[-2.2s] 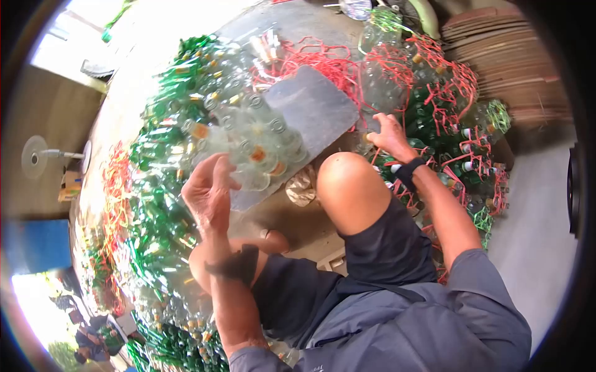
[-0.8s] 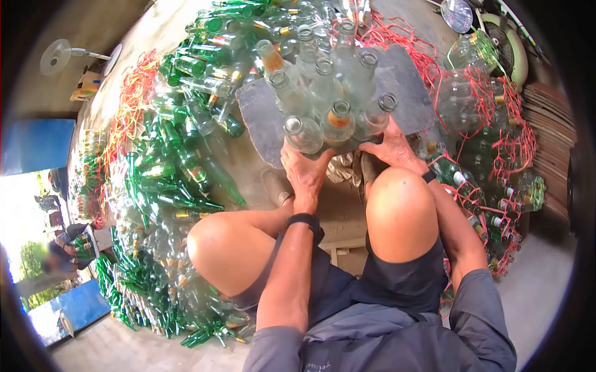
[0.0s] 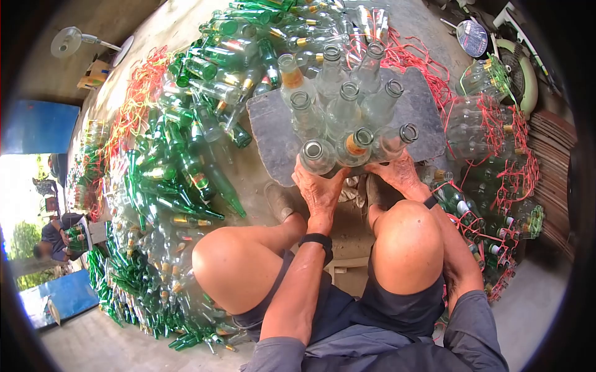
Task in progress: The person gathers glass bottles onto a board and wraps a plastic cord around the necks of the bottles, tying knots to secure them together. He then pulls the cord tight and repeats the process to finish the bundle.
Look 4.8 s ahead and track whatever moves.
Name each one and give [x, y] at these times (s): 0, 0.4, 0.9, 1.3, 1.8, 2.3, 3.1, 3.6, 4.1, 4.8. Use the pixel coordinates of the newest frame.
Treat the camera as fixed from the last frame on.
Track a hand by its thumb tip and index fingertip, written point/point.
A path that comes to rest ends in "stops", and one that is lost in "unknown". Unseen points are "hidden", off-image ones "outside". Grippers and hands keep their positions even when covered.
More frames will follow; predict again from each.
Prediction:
red plastic cord: hidden hidden hidden hidden hidden hidden [440, 100] [441, 93] [475, 82] hidden
cluster of clear glass bottles: [345, 112] [343, 111] [343, 110] [337, 115] [331, 122] [325, 120] [334, 115] stops
left hand: [347, 171]/[304, 151] [348, 170]/[302, 150] [348, 169]/[302, 151] [347, 168]/[311, 154] [342, 172]/[304, 151] [329, 176]/[304, 153] [310, 180]/[298, 168] [308, 181]/[296, 170] [305, 186]/[293, 173] [371, 241]/[367, 210]
right hand: [369, 168]/[376, 141] [369, 167]/[376, 141] [369, 165]/[378, 140] [368, 167]/[385, 141] [393, 166]/[396, 145] [460, 136]/[456, 130] [442, 105]/[436, 94] [440, 94]/[440, 91] [501, 77]/[494, 73] unknown

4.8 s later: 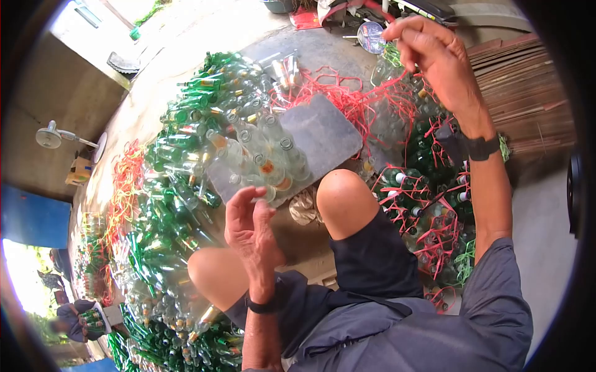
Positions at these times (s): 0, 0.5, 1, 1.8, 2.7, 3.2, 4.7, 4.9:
red plastic cord: [396, 82] [350, 208] [266, 203] [338, 193] [352, 184] [292, 174] [290, 180] [265, 196]
left hand: [260, 203]/[250, 188] [342, 214]/[339, 206] [134, 296]/[145, 298] [250, 230]/[259, 217] [327, 211]/[341, 225] [152, 265]/[160, 278] [219, 233]/[238, 235] [178, 258]/[192, 262]
right hand: [408, 38]/[393, 42] [376, 208]/[369, 205] [396, 131]/[395, 130] [393, 159]/[388, 157] [365, 167]/[364, 165] [409, 115]/[405, 117] [387, 142]/[386, 144] [386, 146]/[385, 149]

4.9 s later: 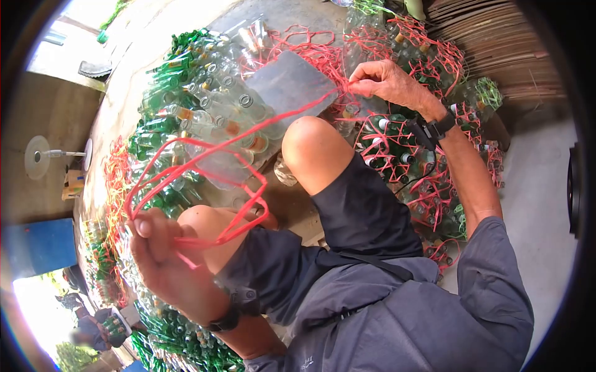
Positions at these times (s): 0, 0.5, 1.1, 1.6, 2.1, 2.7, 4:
red plastic cord: [210, 153] [196, 167] [262, 150] [257, 151] [200, 200] [188, 211] [261, 169]
left hand: [130, 232]/[142, 233] [111, 255]/[117, 262] [243, 146]/[257, 140] [195, 187]/[214, 192] [133, 244]/[136, 249] [124, 270]/[127, 270] [217, 189]/[234, 196]
right hand: [353, 86]/[354, 89] [364, 79]/[365, 85] [305, 136]/[303, 131] [341, 75]/[348, 80] [375, 61]/[382, 74] [353, 127]/[349, 124] [346, 92]/[351, 94]

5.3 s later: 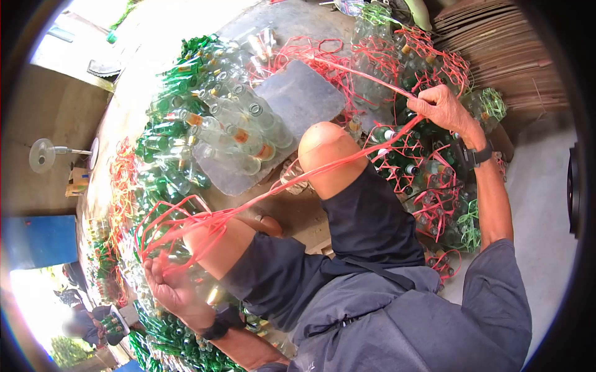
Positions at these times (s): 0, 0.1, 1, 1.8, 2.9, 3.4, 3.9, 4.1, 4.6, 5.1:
red plastic cord: [214, 219] [212, 208] [318, 200] [226, 228] [185, 247] [185, 248] [180, 234] [187, 232] [320, 185] [293, 224]
left hand: [147, 264]/[145, 263] [153, 257]/[152, 257] [323, 220]/[335, 219] [161, 266]/[170, 266] [146, 286]/[143, 281] [154, 281]/[146, 276] [134, 277]/[135, 272] [149, 259]/[156, 251] [340, 207]/[351, 200] [275, 256]/[282, 236]
right hand: [410, 103]/[432, 110] [407, 111]/[430, 119] [360, 167]/[376, 162] [409, 105]/[418, 117] [426, 128]/[443, 137] [458, 152]/[473, 162] [477, 132]/[486, 151] [464, 127]/[469, 147] [339, 216]/[366, 211] [373, 158]/[396, 157]

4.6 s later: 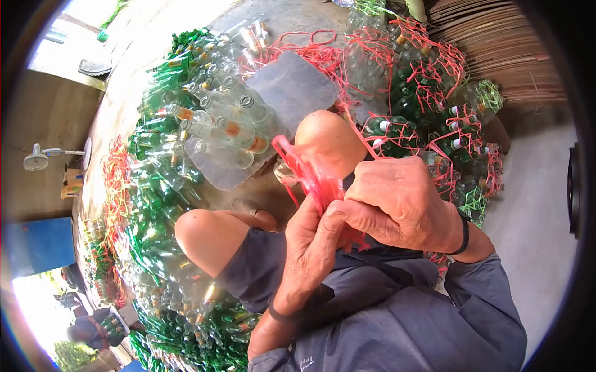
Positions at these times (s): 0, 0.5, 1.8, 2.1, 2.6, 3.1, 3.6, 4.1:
red plastic cord: [315, 179] [287, 220] [167, 273] [170, 274] [167, 269] [165, 263] [161, 253] [160, 261]
thin pale string: hidden hidden [389, 88] [401, 89] [413, 92] [480, 129] [490, 143] [445, 118]
left hand: [337, 201]/[348, 194] [269, 253]/[277, 232] [120, 308]/[121, 307] [118, 306]/[122, 312] [119, 307]/[122, 307] [136, 293]/[130, 289] [136, 281]/[117, 277] [117, 295]/[116, 286]
right hand: [336, 211]/[364, 205] [370, 149]/[394, 148] [427, 77]/[433, 94] [446, 76]/[446, 91] [463, 103]/[468, 117] [519, 132]/[526, 146] [531, 136]/[537, 149] [441, 125]/[447, 113]

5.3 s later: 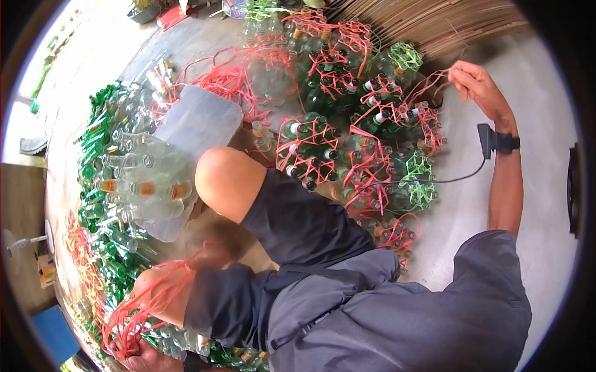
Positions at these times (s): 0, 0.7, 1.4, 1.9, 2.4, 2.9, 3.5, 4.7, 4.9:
red plastic cord: [142, 305] [142, 301] [138, 307] [115, 307] [110, 314] [121, 292] [125, 296] [123, 184] [144, 127]
thin pale string: [428, 88] [452, 59] hidden hidden hidden hidden hidden hidden hidden
left hand: [112, 343]/[112, 337] [107, 335]/[108, 328] [109, 346]/[105, 337] [102, 345]/[96, 330] [96, 332]/[101, 325] [101, 341]/[104, 326] [109, 331]/[111, 320] [107, 205]/[114, 182] [100, 164]/[112, 131]
right hand: [454, 70]/[455, 81] [494, 76]/[499, 67] [446, 81]/[448, 85] [308, 172]/[297, 165] [192, 271]/[171, 265] [196, 261]/[185, 254] [183, 218]/[186, 221] [321, 1]/outside outside

